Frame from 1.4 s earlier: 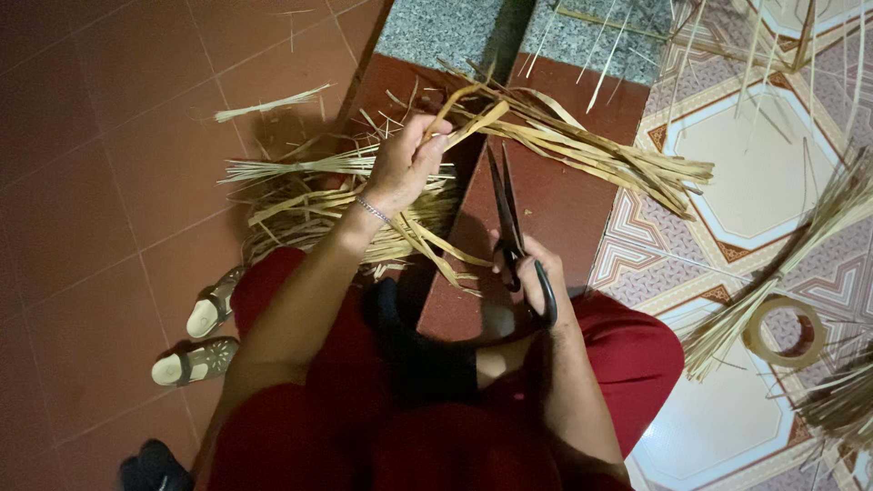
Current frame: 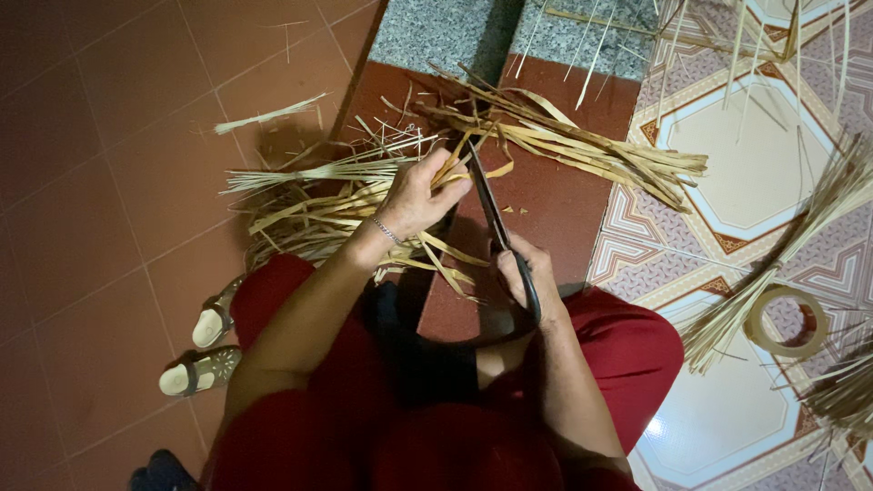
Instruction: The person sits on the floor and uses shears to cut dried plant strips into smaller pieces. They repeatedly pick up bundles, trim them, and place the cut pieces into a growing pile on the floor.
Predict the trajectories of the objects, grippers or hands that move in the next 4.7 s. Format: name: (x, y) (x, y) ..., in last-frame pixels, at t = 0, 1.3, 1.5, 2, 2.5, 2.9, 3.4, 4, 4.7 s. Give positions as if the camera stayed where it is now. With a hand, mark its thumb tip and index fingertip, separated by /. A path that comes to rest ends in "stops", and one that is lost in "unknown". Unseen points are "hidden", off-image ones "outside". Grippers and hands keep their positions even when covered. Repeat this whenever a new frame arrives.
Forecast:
large black shears: (501, 239) (495, 243) (505, 238) (508, 232) (541, 226) (510, 237) (512, 232) (525, 236) (753, 301)
small bunch of dried plant strips: (420, 202) (420, 200) (421, 196) (424, 208) (387, 182) (348, 176) (318, 205) (310, 210) (455, 128)
left hand: (466, 182)/(453, 181) (458, 165)/(456, 170) (452, 163)/(453, 163) (463, 184)/(463, 188) (423, 152)/(428, 155) (364, 129)/(372, 138) (312, 167)/(315, 170) (306, 166)/(312, 155) (416, 53)/(452, 83)
right hand: (498, 249)/(492, 231) (500, 250)/(483, 241) (517, 252)/(483, 236) (530, 244)/(487, 230) (572, 228)/(517, 223) (543, 231)/(488, 230) (547, 224)/(491, 220) (546, 235)/(502, 245) (794, 333)/(744, 276)

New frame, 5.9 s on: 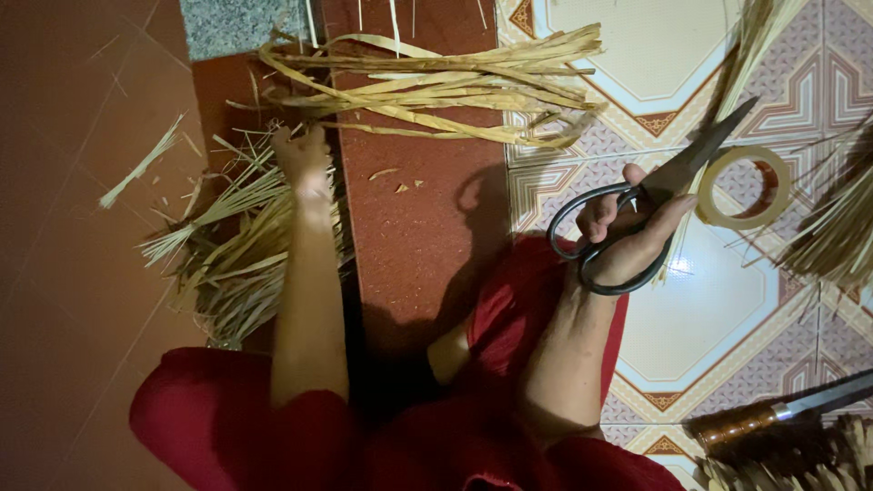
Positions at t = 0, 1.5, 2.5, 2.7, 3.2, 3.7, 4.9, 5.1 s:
large black shears: (647, 198) (438, 215) (433, 219) (429, 214) (427, 216) (425, 215) (453, 196) (454, 192)
small bunch of dried plant strips: hidden hidden hidden hidden hidden (300, 218) (386, 214) (388, 211)
left hand: (319, 127)/(290, 124) (306, 239)/(313, 241) (346, 235)/(341, 215) (351, 234)/(351, 212) (329, 227)/(323, 207) (320, 212)/(315, 200) (408, 192)/(413, 181) (403, 188)/(409, 175)
right hand: (700, 206)/(628, 173) (415, 225)/(441, 231) (408, 229)/(436, 231) (409, 227)/(434, 229) (405, 226)/(428, 223) (405, 228)/(431, 231) (406, 235)/(428, 193) (407, 232)/(426, 184)

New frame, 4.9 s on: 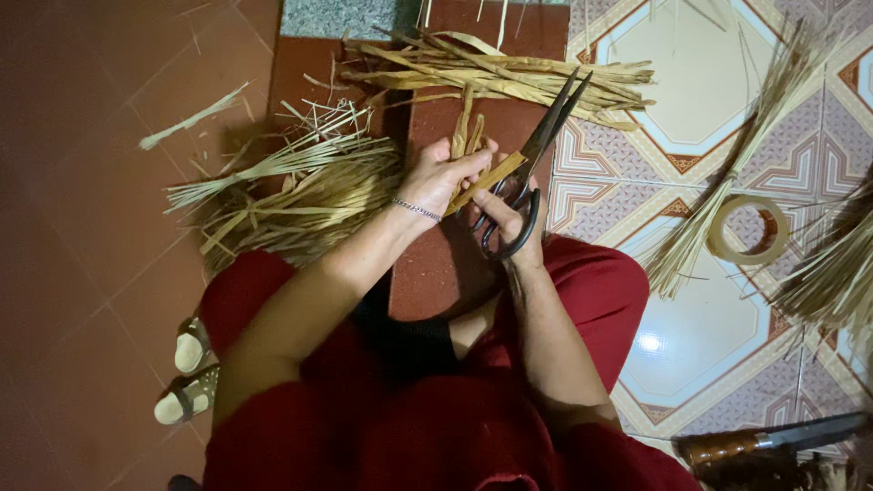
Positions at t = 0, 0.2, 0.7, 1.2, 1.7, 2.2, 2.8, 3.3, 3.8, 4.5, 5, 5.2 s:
large black shears: (527, 166) (531, 161) (535, 160) (491, 176) (465, 189) (474, 191) (465, 195) (504, 188) (523, 252) (555, 277) (562, 199) (560, 173)
small bunch of dried plant strips: (461, 175) (464, 172) (471, 171) (431, 155) (412, 158) (419, 160) (410, 154) (413, 154) (464, 181) (497, 188) (462, 141) (459, 142)
left hand: (488, 157)/(491, 151) (485, 153)/(489, 145) (494, 177)/(488, 176) (455, 151)/(448, 146) (438, 151)/(427, 146) (441, 148)/(436, 142) (434, 146)/(423, 142) (439, 148)/(427, 137) (487, 174)/(492, 166) (545, 193)/(528, 188) (503, 128)/(500, 123) (494, 116)/(492, 106)
right hand: (479, 193)/(502, 163) (483, 188)/(505, 153) (489, 186)/(502, 170) (508, 202)/(477, 172) (469, 223)/(460, 175) (474, 208)/(458, 198) (468, 217)/(461, 188) (511, 196)/(486, 180) (534, 295)/(510, 227) (541, 322)/(557, 245) (574, 221)/(540, 188) (558, 212)/(541, 158)

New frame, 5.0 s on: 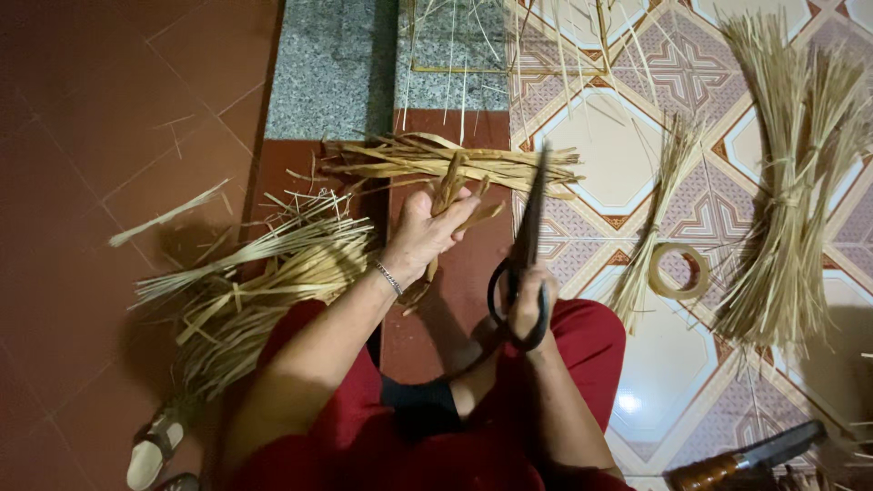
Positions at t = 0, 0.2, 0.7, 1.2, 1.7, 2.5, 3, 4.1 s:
large black shears: (525, 252) (521, 231) (494, 243) (495, 246) (497, 250) (510, 252) (541, 238) (552, 218)
small bunch of dried plant strips: (441, 215) (439, 216) (460, 215) (461, 203) (466, 216) (466, 228) (456, 230) (459, 248)
left hand: (473, 202)/(468, 200) (466, 194)/(460, 188) (464, 203)/(465, 205) (464, 202)/(466, 190) (475, 216)/(473, 200) (470, 223)/(471, 210) (466, 221)/(470, 203) (474, 243)/(474, 253)
right hand: (539, 266)/(505, 248) (528, 258)/(502, 224) (500, 279)/(485, 227) (500, 276)/(489, 233) (499, 272)/(484, 250) (525, 268)/(488, 252) (497, 247)/(522, 220) (502, 229)/(531, 196)

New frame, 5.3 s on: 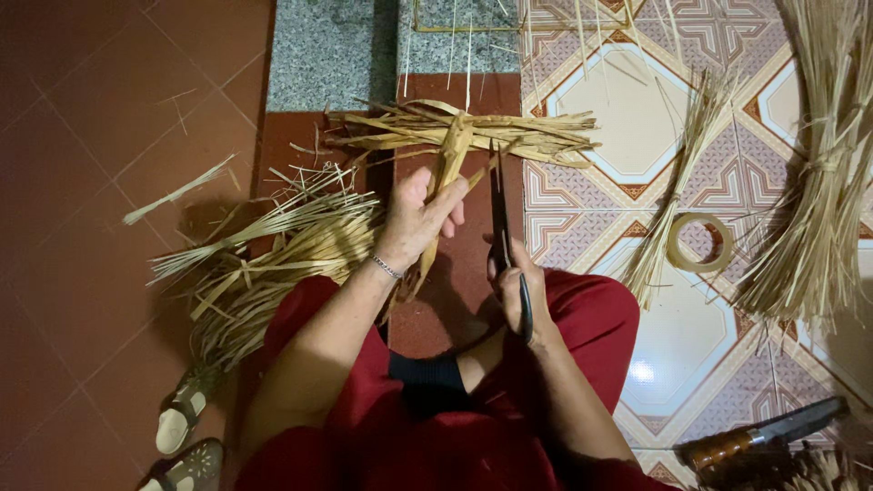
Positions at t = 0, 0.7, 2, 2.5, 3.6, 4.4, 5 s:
large black shears: (502, 243) (519, 219) (528, 184) (555, 171) (586, 199) (499, 226) (450, 239)
small bunch of dried plant strips: (439, 202) (423, 208) (463, 187) (539, 182) (479, 207) (320, 193) (327, 213)
left hand: (463, 184)/(457, 193) (445, 193)/(447, 188) (488, 168)/(484, 171) (547, 184)/(529, 136) (307, 132)/(317, 122) (341, 155)/(349, 160) (365, 192)/(366, 194)
right hand: (511, 266)/(491, 235) (504, 237)/(523, 199) (490, 219)/(510, 187) (521, 201)/(534, 185) (569, 209)/(576, 185) (515, 208)/(486, 203) (458, 244)/(437, 244)

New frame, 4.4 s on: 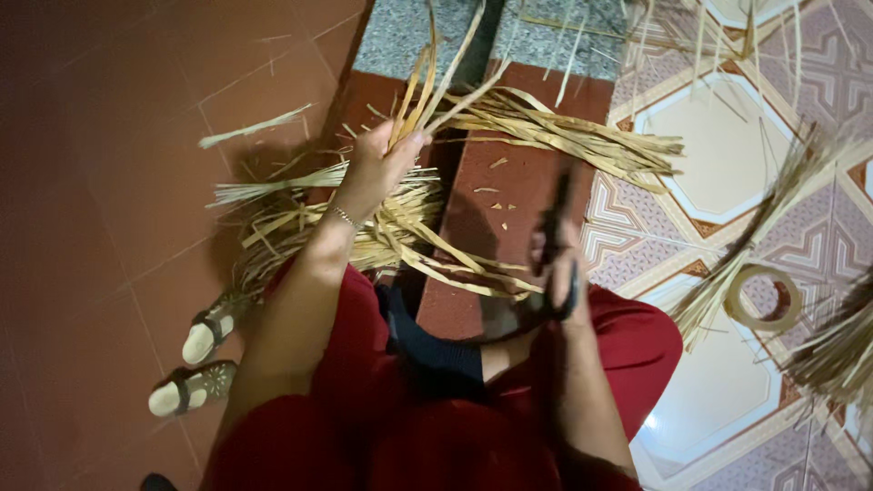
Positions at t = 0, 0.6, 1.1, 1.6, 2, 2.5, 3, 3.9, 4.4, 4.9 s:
large black shears: (555, 243) (502, 245) (515, 235) (518, 242) (508, 239) (518, 240) (510, 238) (546, 236) (704, 271) (726, 282)
small bunch of dried plant strips: (389, 170) (390, 191) (387, 209) (384, 207) (390, 213) (389, 218) (383, 218) (362, 190) (522, 139) (754, 137)
left hand: (419, 138)/(424, 145) (432, 179)/(432, 181) (424, 205)/(422, 207) (419, 190)/(420, 169) (424, 192)/(436, 174) (415, 207)/(425, 192) (411, 206)/(418, 193) (393, 185)/(393, 165) (577, 79)/(563, 101) outside/(623, 19)
right hand: (577, 229)/(547, 216) (511, 251)/(487, 246) (524, 246)/(502, 235) (526, 253)/(505, 235) (525, 253)/(506, 226) (529, 250)/(509, 243) (535, 262)/(497, 238) (566, 232)/(531, 239) (744, 286)/(690, 251) (764, 297)/(715, 263)

